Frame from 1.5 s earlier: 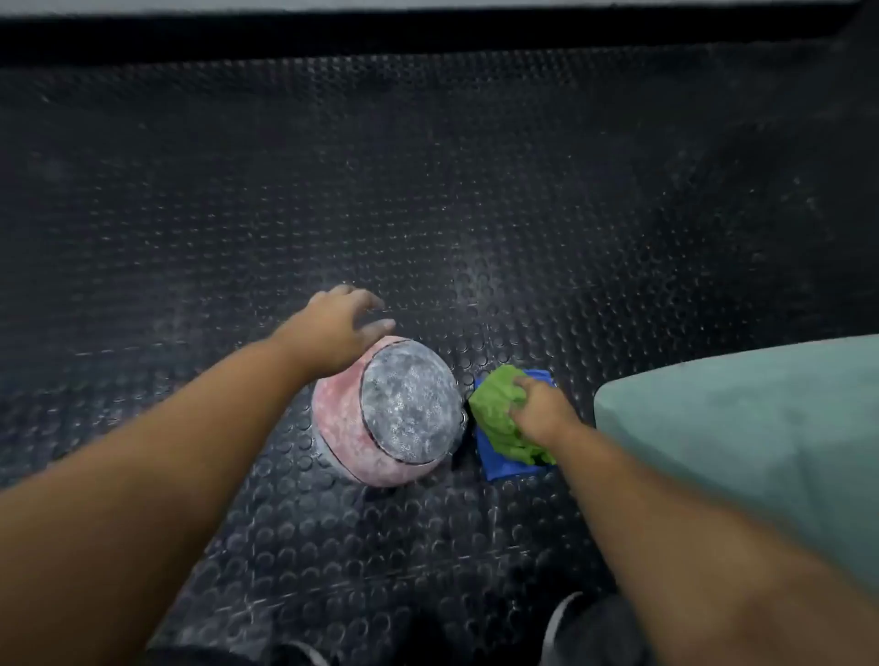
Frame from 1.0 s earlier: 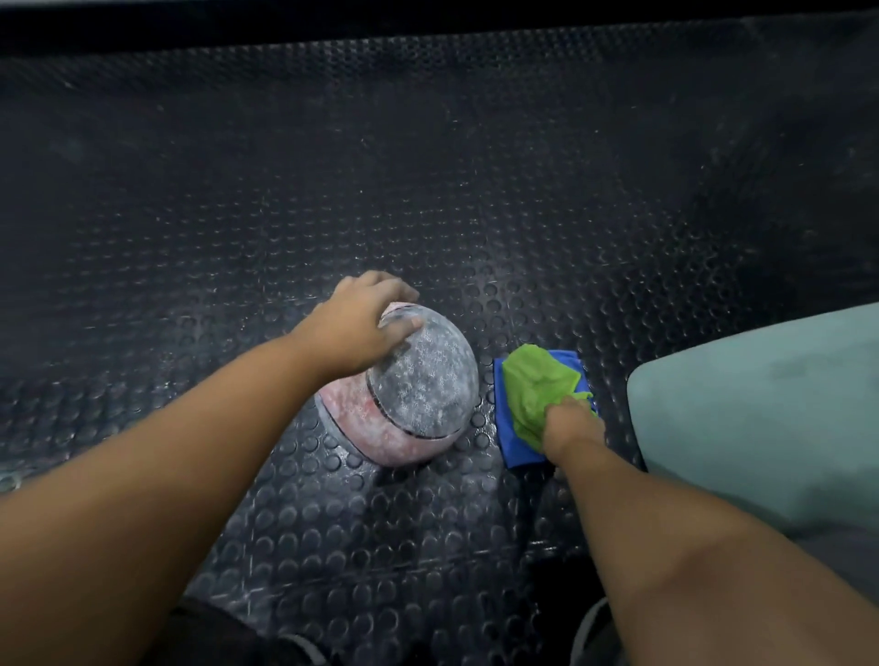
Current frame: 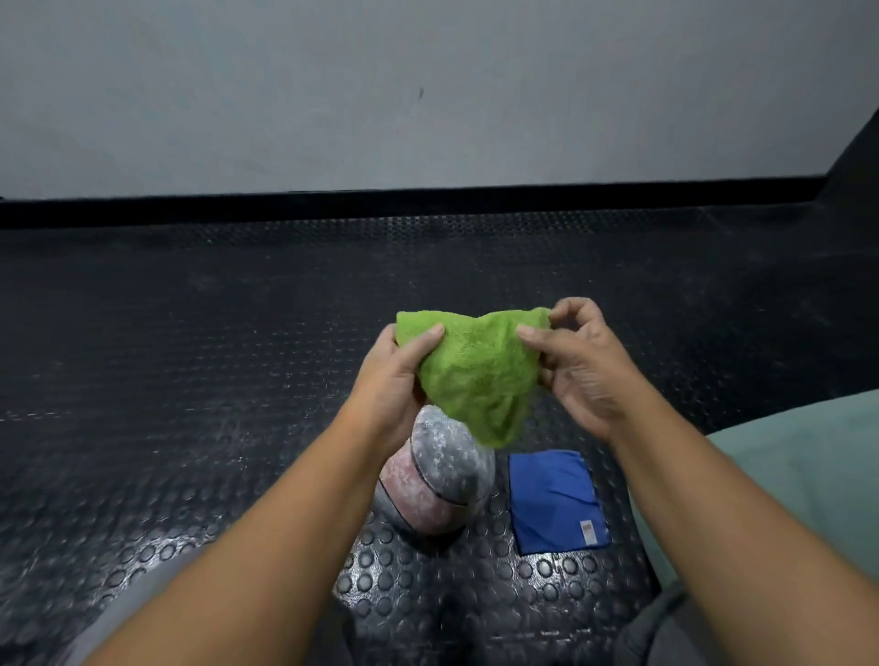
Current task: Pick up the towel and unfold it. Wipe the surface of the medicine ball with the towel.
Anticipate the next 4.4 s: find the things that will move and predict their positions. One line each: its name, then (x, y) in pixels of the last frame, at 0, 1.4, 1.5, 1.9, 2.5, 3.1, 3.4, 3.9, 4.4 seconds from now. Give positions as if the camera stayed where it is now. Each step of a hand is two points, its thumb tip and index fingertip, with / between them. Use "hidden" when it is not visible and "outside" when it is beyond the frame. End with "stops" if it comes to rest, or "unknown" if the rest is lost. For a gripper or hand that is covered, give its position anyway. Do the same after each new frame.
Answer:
green towel: (479, 368) (487, 395) (500, 400) (544, 420) (452, 439) (441, 441) (479, 439) (487, 429) (479, 429)
left hand: (441, 332)/(435, 323) (477, 382)/(477, 367) (490, 396)/(497, 373) (444, 435)/(385, 395) (447, 505)/(383, 425) (455, 496)/(393, 421) (454, 497)/(390, 423) (472, 499)/(401, 425) (471, 503)/(412, 417)
right hand: (516, 337)/(548, 311) (510, 316)/(472, 332) (484, 337)/(472, 360) (522, 401)/(544, 393) (459, 455)/(436, 426) (454, 456)/(437, 426) (485, 445)/(486, 423) (493, 433)/(494, 423) (492, 439)/(482, 414)

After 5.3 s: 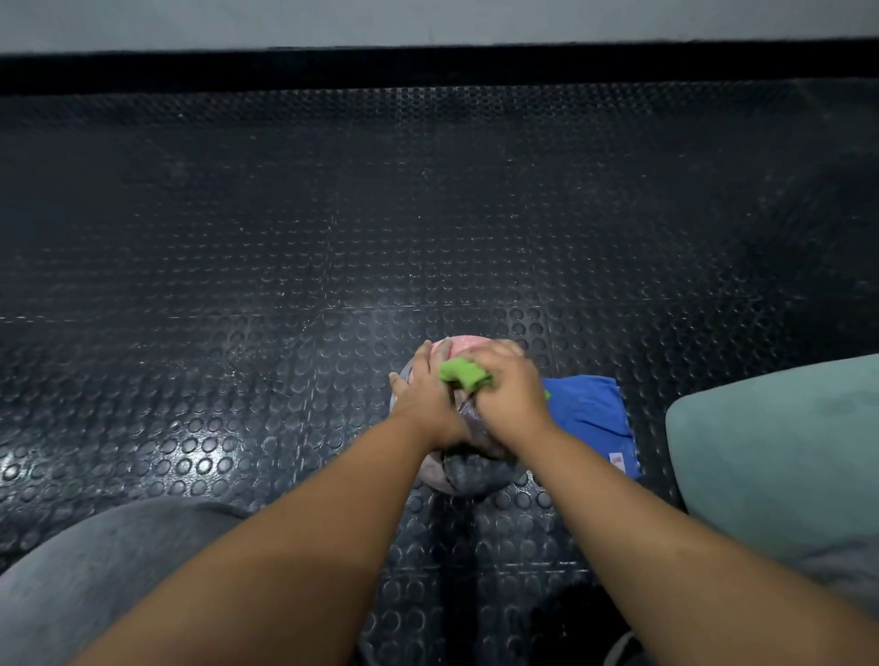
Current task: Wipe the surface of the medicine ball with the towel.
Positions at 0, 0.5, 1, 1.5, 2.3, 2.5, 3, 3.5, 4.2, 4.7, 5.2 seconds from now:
green towel: (468, 373) (542, 379) (544, 388) (498, 353) (514, 351) (498, 407) (489, 379) (470, 497) (566, 488) (450, 446) (460, 499)
red and black medicine ball: (461, 415) (467, 421) (473, 434) (475, 443) (474, 442) (463, 436) (461, 470) (453, 474) (458, 513) (444, 494) (447, 522)
left hand: (507, 452)/(443, 338) (499, 445)/(424, 340) (482, 471)/(430, 356) (496, 488)/(455, 359) (491, 490)/(457, 361) (478, 474)/(446, 352) (458, 553)/(436, 396) (452, 565)/(398, 404) (474, 577)/(401, 486) (479, 532)/(391, 436) (485, 590)/(395, 464)
right hand: (477, 377)/(456, 361) (543, 382)/(539, 366) (533, 377)/(537, 381) (502, 359)/(494, 353) (503, 355)/(508, 358) (509, 435)/(497, 396) (482, 388)/(487, 383) (487, 523)/(467, 474) (558, 473)/(563, 471) (415, 455)/(432, 428) (415, 511)/(432, 491)

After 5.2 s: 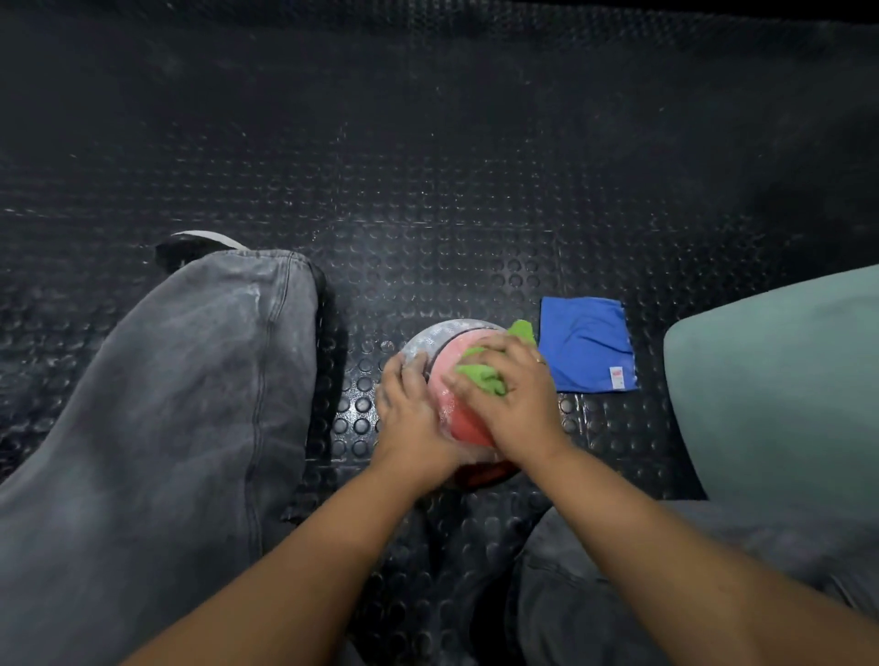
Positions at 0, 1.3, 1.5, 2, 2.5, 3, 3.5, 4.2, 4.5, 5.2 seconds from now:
green towel: (488, 368) (469, 316) (459, 368) (495, 334) (527, 365) (497, 324) (469, 335) (555, 410) (493, 364) (465, 375)
red and black medicine ball: (466, 402) (444, 403) (441, 396) (451, 387) (449, 386) (444, 383) (447, 384) (467, 413) (464, 414) (466, 424)
left hand: (503, 454)/(418, 348) (474, 456)/(412, 332) (460, 416)/(410, 325) (492, 423)/(420, 314) (481, 433)/(397, 319) (479, 423)/(394, 315) (486, 425)/(400, 316) (468, 498)/(452, 344) (490, 434)/(394, 356) (481, 456)/(403, 359)
right hand: (447, 373)/(459, 365) (448, 311)/(453, 311) (415, 394)/(415, 359) (479, 330)/(474, 316) (516, 325)/(515, 335) (487, 319)/(482, 310) (450, 333)/(448, 318) (548, 354)/(543, 369) (464, 363)/(460, 349) (422, 391)/(423, 371)

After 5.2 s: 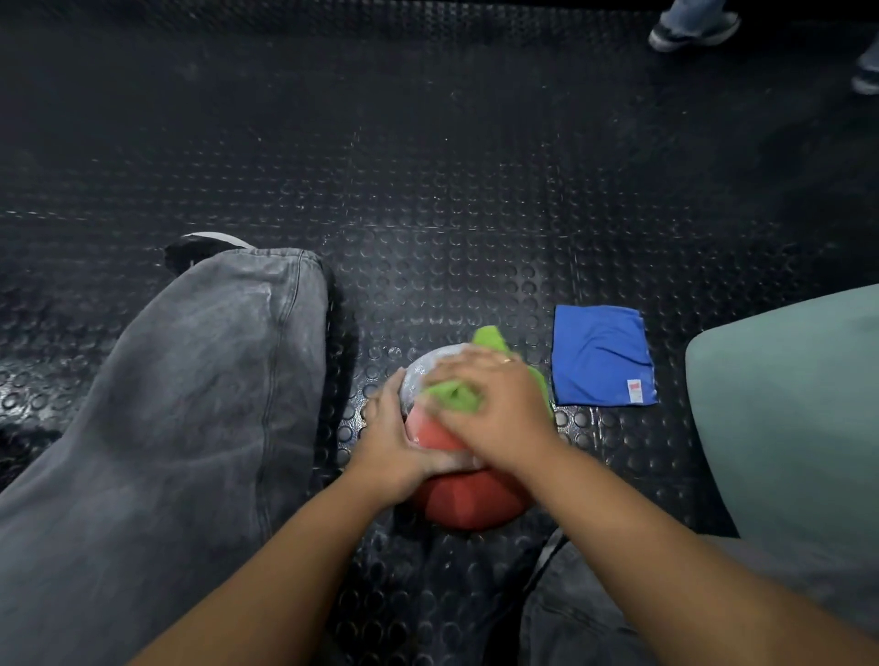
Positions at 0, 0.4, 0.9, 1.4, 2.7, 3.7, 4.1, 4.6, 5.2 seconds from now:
green towel: (471, 384) (560, 420) (521, 360) (480, 395) (527, 356) (485, 393) (520, 356) (506, 378) (459, 375)
left hand: (485, 471)/(408, 366) (480, 486)/(407, 371) (468, 485)/(404, 373) (479, 491)/(412, 375) (486, 490)/(417, 373) (493, 479)/(422, 371) (499, 501)/(423, 377) (498, 470)/(430, 362) (494, 449)/(402, 369)
right hand: (425, 400)/(427, 379) (549, 380)/(534, 388) (497, 354)/(492, 350) (429, 428)/(423, 397) (509, 339)/(518, 354) (473, 414)/(451, 383) (498, 344)/(507, 347) (488, 386)/(477, 368) (442, 396)/(424, 366)

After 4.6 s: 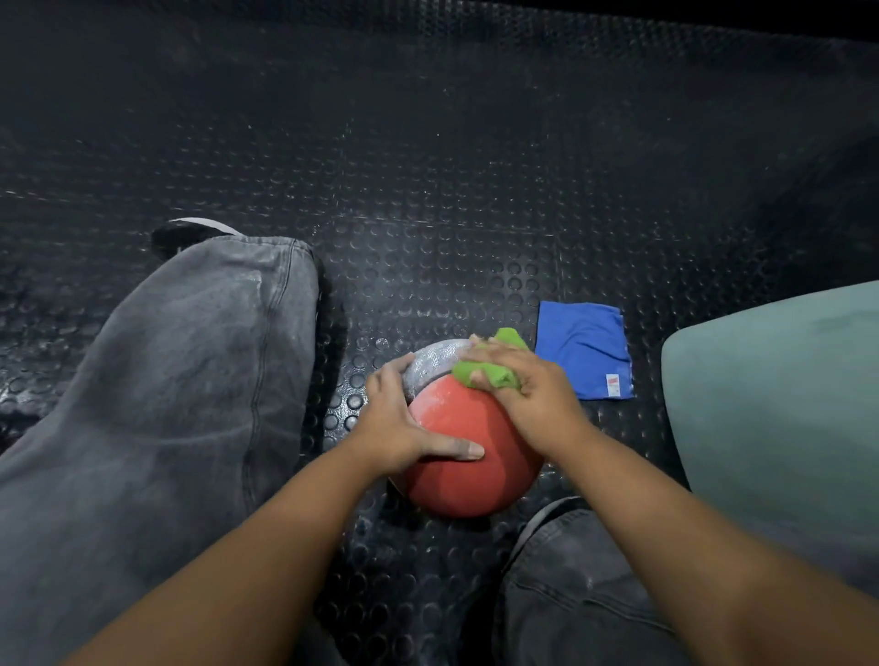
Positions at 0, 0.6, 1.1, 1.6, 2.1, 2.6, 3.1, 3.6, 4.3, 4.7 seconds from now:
green towel: (490, 368) (445, 364) (506, 355) (538, 421) (523, 376) (448, 370) (442, 362) (453, 338) (520, 352) (451, 368)
red and black medicine ball: (464, 428) (447, 422) (463, 429) (449, 432) (453, 428) (455, 434) (454, 432) (469, 445) (477, 444) (474, 440)
left hand: (480, 455)/(418, 352) (477, 434)/(390, 358) (501, 444)/(425, 347) (457, 456)/(411, 352) (480, 447)/(381, 346) (466, 465)/(400, 372) (462, 453)/(400, 362) (485, 493)/(415, 368) (491, 487)/(428, 365) (486, 478)/(429, 363)
right hand: (473, 375)/(462, 358) (428, 384)/(412, 355) (487, 349)/(479, 348) (524, 382)/(514, 381) (505, 367)/(499, 354) (426, 378)/(412, 361) (420, 369)/(413, 363) (432, 346)/(447, 355) (490, 347)/(494, 361) (426, 377)/(421, 366)

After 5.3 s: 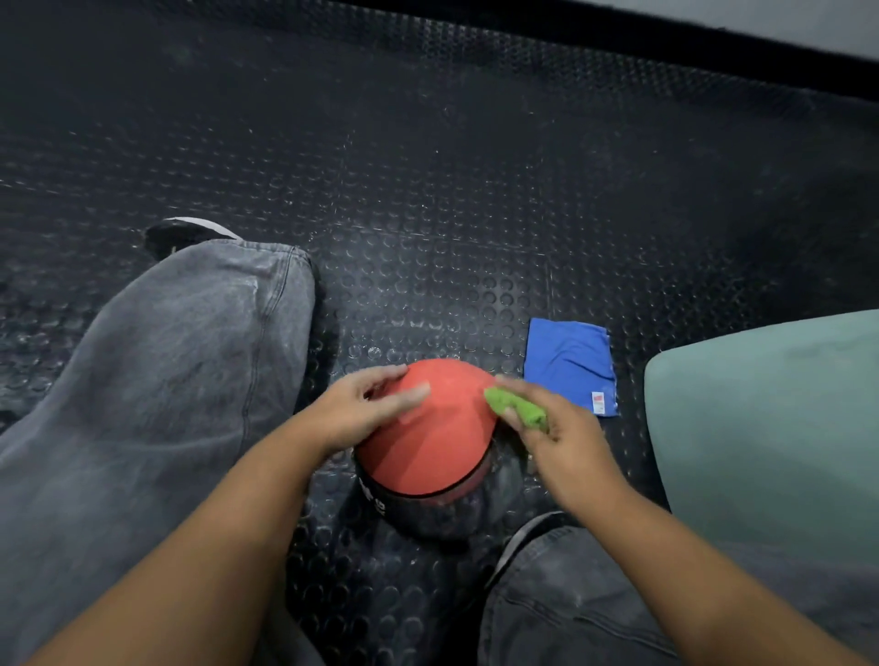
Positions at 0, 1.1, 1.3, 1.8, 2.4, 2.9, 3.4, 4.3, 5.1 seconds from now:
green towel: (516, 406) (429, 402) (430, 343) (438, 416) (445, 432) (477, 384) (488, 389) (461, 432) (472, 382)
red and black medicine ball: (437, 448) (428, 444) (433, 449) (429, 452) (432, 464) (432, 474) (435, 477) (425, 471) (437, 443)
left hand: (435, 393)/(417, 370) (377, 368)/(378, 359) (384, 373)/(387, 360) (364, 369)/(385, 366) (375, 370)/(398, 376) (413, 401)/(416, 380) (421, 405)/(425, 384) (442, 486)/(411, 367) (470, 459)/(408, 358)
right hand: (501, 410)/(496, 377) (415, 402)/(403, 375) (407, 350)/(426, 351) (434, 446)/(394, 409) (421, 478)/(391, 434) (453, 376)/(455, 379) (475, 383)/(479, 377) (420, 450)/(420, 431) (456, 377)/(451, 364)

